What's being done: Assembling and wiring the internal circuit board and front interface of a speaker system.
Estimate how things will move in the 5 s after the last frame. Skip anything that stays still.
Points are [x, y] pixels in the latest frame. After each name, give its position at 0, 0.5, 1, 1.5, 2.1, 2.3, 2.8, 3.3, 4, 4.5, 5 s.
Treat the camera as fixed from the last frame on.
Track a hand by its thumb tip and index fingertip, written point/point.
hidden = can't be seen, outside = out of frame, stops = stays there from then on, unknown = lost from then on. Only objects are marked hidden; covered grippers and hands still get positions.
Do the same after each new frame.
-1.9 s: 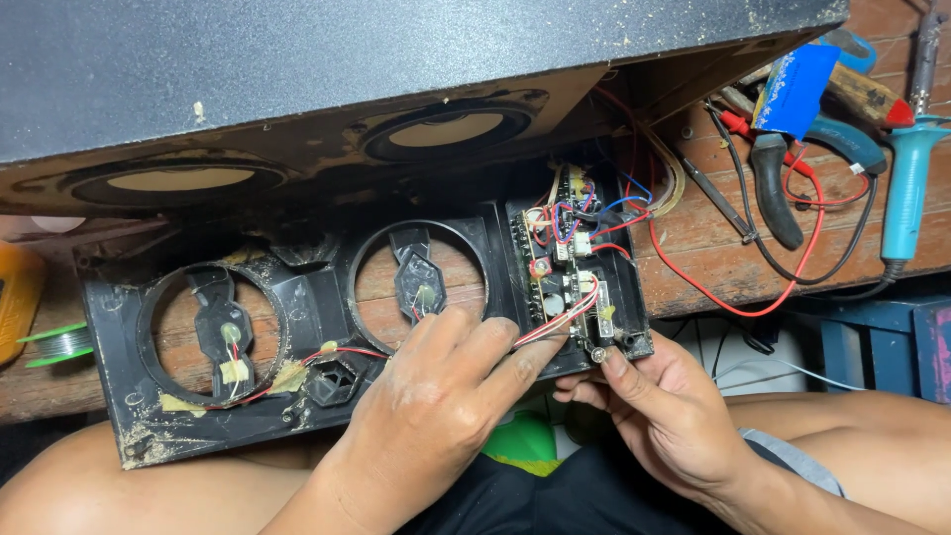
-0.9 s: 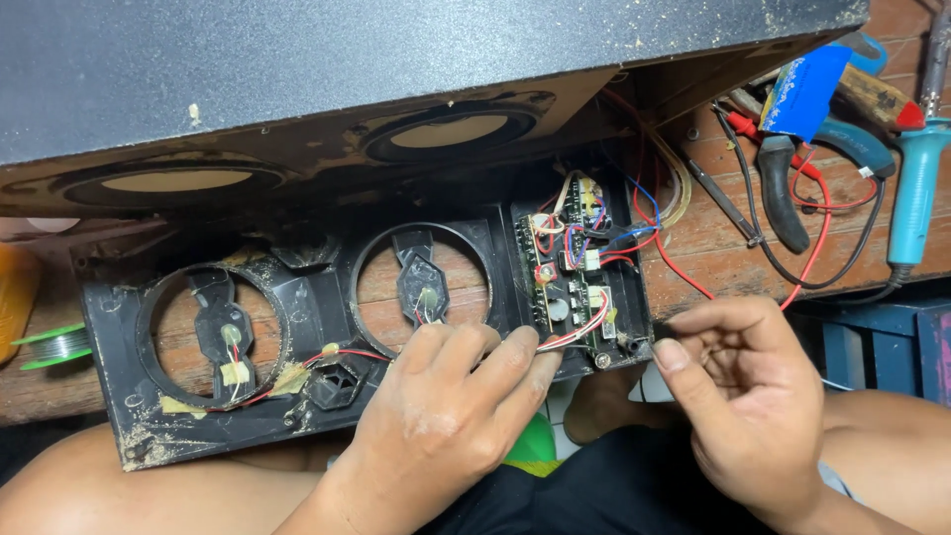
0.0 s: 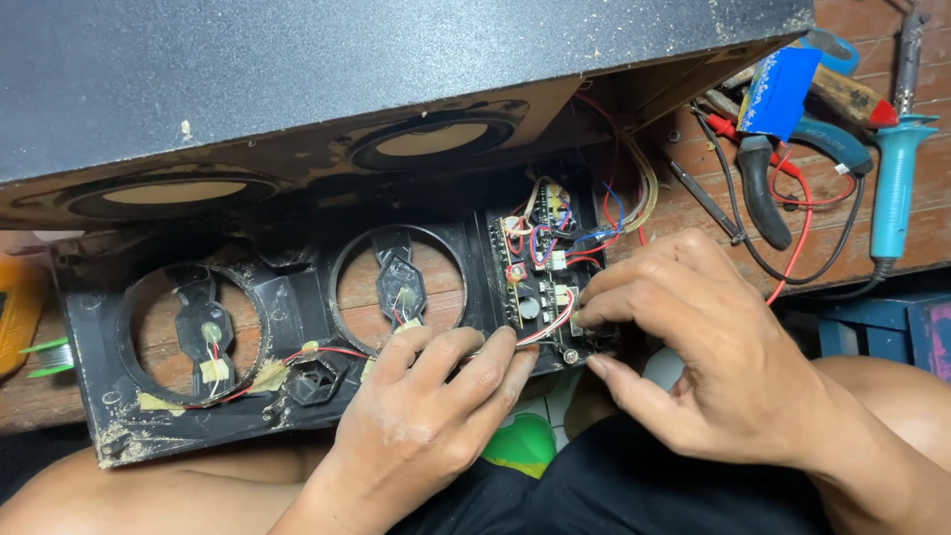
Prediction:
black plastic speaker front panel: [337, 309] [346, 306] [348, 303] [343, 305] [324, 315] [322, 315] [320, 314] [316, 310] [309, 309] stops
green wired circuit board: [559, 269] [564, 269] [566, 264] [562, 262] [554, 269] [555, 270] [555, 271] [548, 267] [554, 262] [540, 265] [541, 262]
left hand: [513, 370]/[530, 354] [526, 355]/[537, 342] [518, 359]/[545, 338] [511, 352]/[545, 327] [503, 367]/[534, 341] [508, 366]/[531, 349] [506, 357]/[529, 345] [495, 367]/[511, 353] [499, 363]/[506, 347] stops
right hand: [585, 360]/[587, 324] [579, 336]/[590, 314] [590, 325]/[601, 310] [587, 329]/[590, 309] [579, 281]/[580, 189] [559, 279]/[546, 196] [561, 274]/[535, 212] [561, 272]/[539, 204] [575, 271]/[563, 213] [562, 270]/[533, 216] [568, 274]/[534, 222]

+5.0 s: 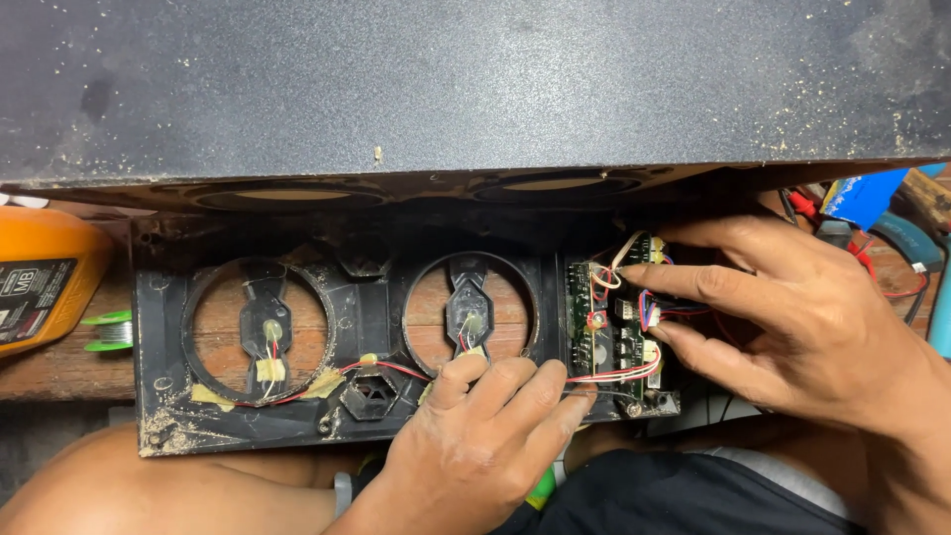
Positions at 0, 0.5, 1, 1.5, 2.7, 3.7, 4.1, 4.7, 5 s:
green wired circuit board: [639, 315] [663, 323] [639, 317] stops
right hand: [662, 331]/[637, 274] [669, 332]/[679, 279] [666, 332]/[644, 279] [667, 333]/[636, 274] stops

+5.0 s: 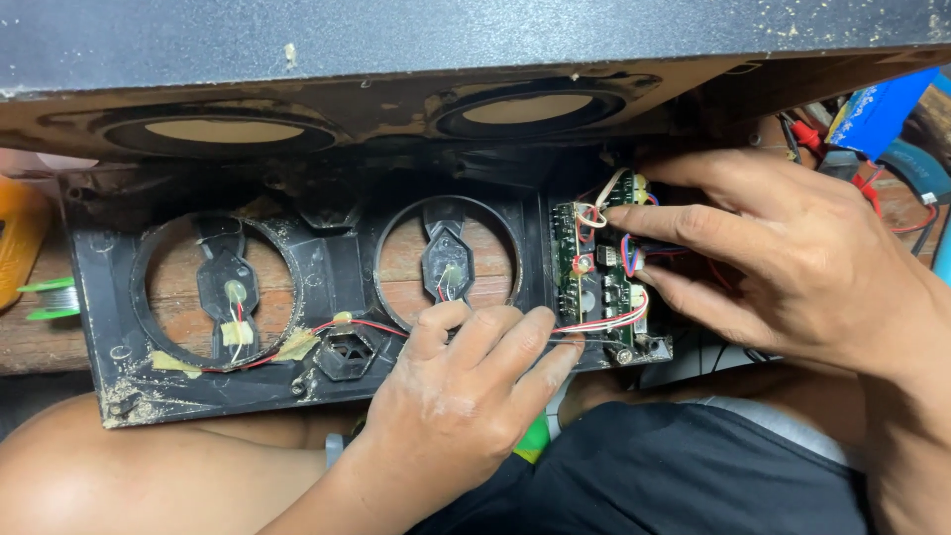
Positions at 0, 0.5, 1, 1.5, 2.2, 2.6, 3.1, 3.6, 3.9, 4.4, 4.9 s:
black plastic speaker front panel: [363, 279] [351, 281] [345, 285] [343, 281] [375, 283] [372, 283] [372, 283] [367, 280] [355, 276] [353, 273] [362, 277]
green wired circuit board: [623, 262] [616, 255] [622, 259] [629, 262] [630, 293] [629, 284] [635, 277] [634, 261] [621, 256] stops
left hand: [551, 360]/[568, 346] [552, 348]/[554, 336] [552, 346]/[545, 339] [551, 364]/[546, 348] [578, 384]/[569, 355] [581, 385]/[574, 363] [558, 368]/[584, 350] [573, 359]/[584, 354] [566, 362]/[566, 346] [551, 355]/[561, 341] [587, 354]/[596, 324]
right hand: [643, 272]/[617, 216] [643, 270]/[615, 204] [650, 268]/[630, 199] [636, 275]/[622, 197] [649, 271]/[691, 233] [647, 268]/[678, 226] [642, 265]/[639, 206] [640, 248]/[630, 203] [637, 257]/[608, 202] [644, 268]/[612, 210] [634, 265]/[605, 207]

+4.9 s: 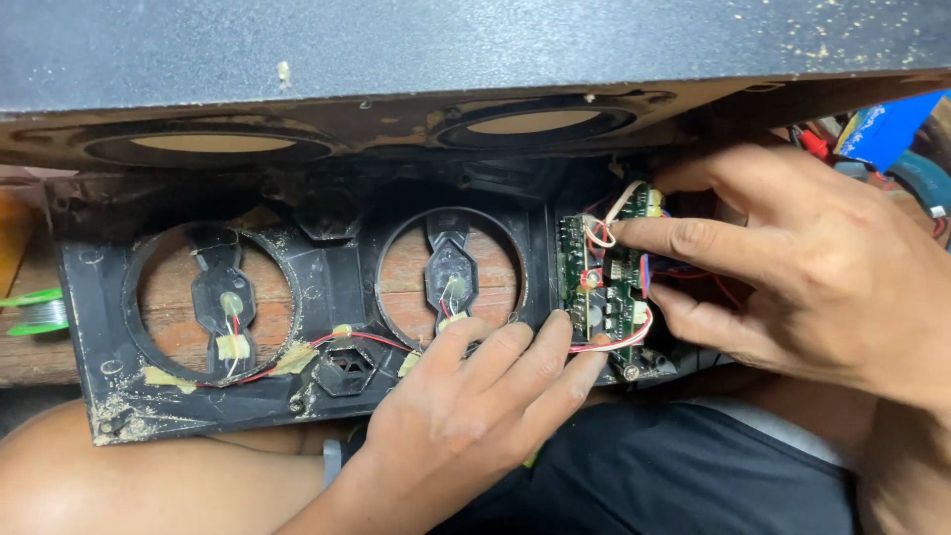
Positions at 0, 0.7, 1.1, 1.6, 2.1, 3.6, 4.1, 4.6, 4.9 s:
left hand: [592, 374]/[602, 344] [565, 368]/[587, 362] [571, 365]/[585, 358] [579, 366]/[585, 354] [569, 369]/[575, 354] [528, 392]/[540, 358] [531, 389]/[543, 355] [532, 385]/[548, 349] [536, 383]/[554, 354]
right hand: [642, 282]/[613, 222] [665, 293]/[640, 236] [655, 293]/[620, 233] [654, 288]/[616, 233] [653, 286]/[627, 227] [637, 284]/[611, 226] [640, 285]/[611, 226] [643, 286]/[613, 228] [648, 285]/[618, 226]

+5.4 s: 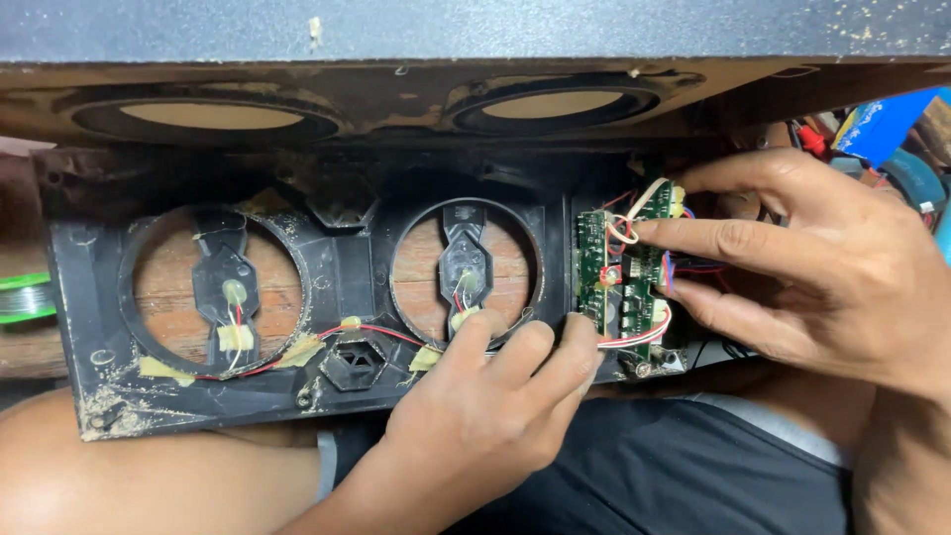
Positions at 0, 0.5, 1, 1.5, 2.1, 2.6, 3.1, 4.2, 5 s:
black plastic speaker front panel: [369, 284] [413, 290] [441, 308] [430, 316] [414, 312] [418, 321] [416, 321] [444, 321] [412, 308]
green wired circuit board: [648, 269] [693, 281] [718, 290] [710, 297] [704, 290] [710, 297] [710, 297] [722, 289] [702, 280]
slim metal screwdriver: hidden hidden [803, 217] [841, 199] [837, 427] [819, 461] [804, 459] [812, 432] [785, 430]
left hand: [581, 368]/[587, 340] [681, 444]/[640, 378] [717, 398]/[717, 396] [680, 374]/[701, 383] [669, 385]/[664, 403] [677, 395]/[668, 402] [675, 396]/[671, 399] [698, 419]/[699, 394] [689, 395]/[670, 392]
right hand: [667, 283]/[644, 222] [757, 304]/[758, 191] [821, 248]/[852, 230] [850, 241]/[892, 250] [837, 461]/[833, 428] [809, 484]/[800, 455] [799, 473]/[791, 456] [810, 463]/[799, 429] [788, 463]/[791, 432]

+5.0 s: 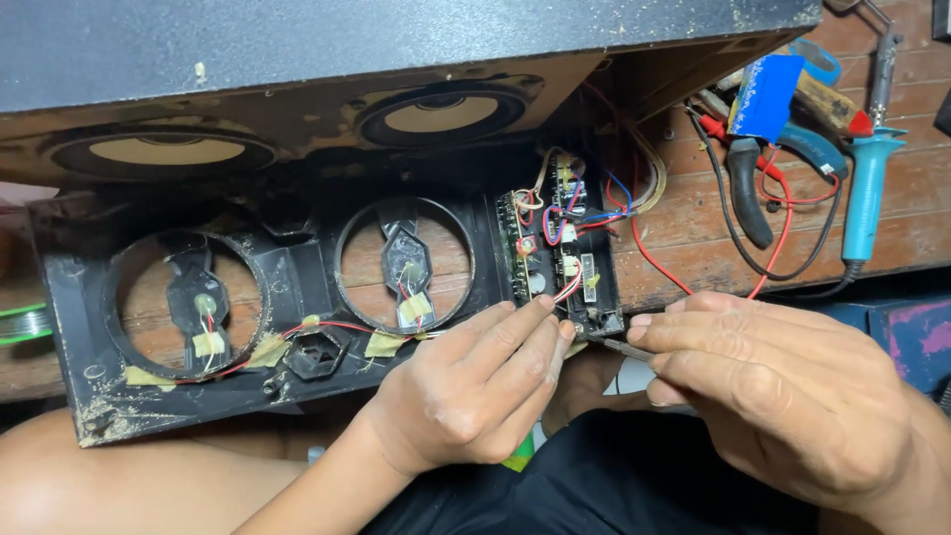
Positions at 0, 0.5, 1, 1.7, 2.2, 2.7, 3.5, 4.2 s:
black plastic speaker front panel: [327, 287] [318, 290] [300, 299] [285, 298] [294, 298] [295, 295] [323, 290] [382, 269]
green wired circuit board: [569, 241] [566, 242] [563, 245] [558, 243] [564, 245] [562, 244] [582, 238] [614, 179]
slim metal screwdriver: [654, 360] [643, 365] [616, 378] [612, 362] [632, 359] [638, 357] [653, 359] [924, 216]
left hand: [569, 338]/[558, 340] [566, 341]/[554, 346] [565, 353]/[557, 338] [557, 363]/[552, 347] [561, 344]/[557, 341] [564, 342]/[556, 340] [592, 324]/[587, 319] [692, 256]/[678, 277]
right hand: [659, 388]/[658, 360] [655, 394]/[644, 366] [624, 389]/[680, 429] [644, 394]/[623, 360] [592, 388]/[686, 381] [633, 380]/[668, 370] [639, 391]/[706, 400] [939, 226]/[938, 211]

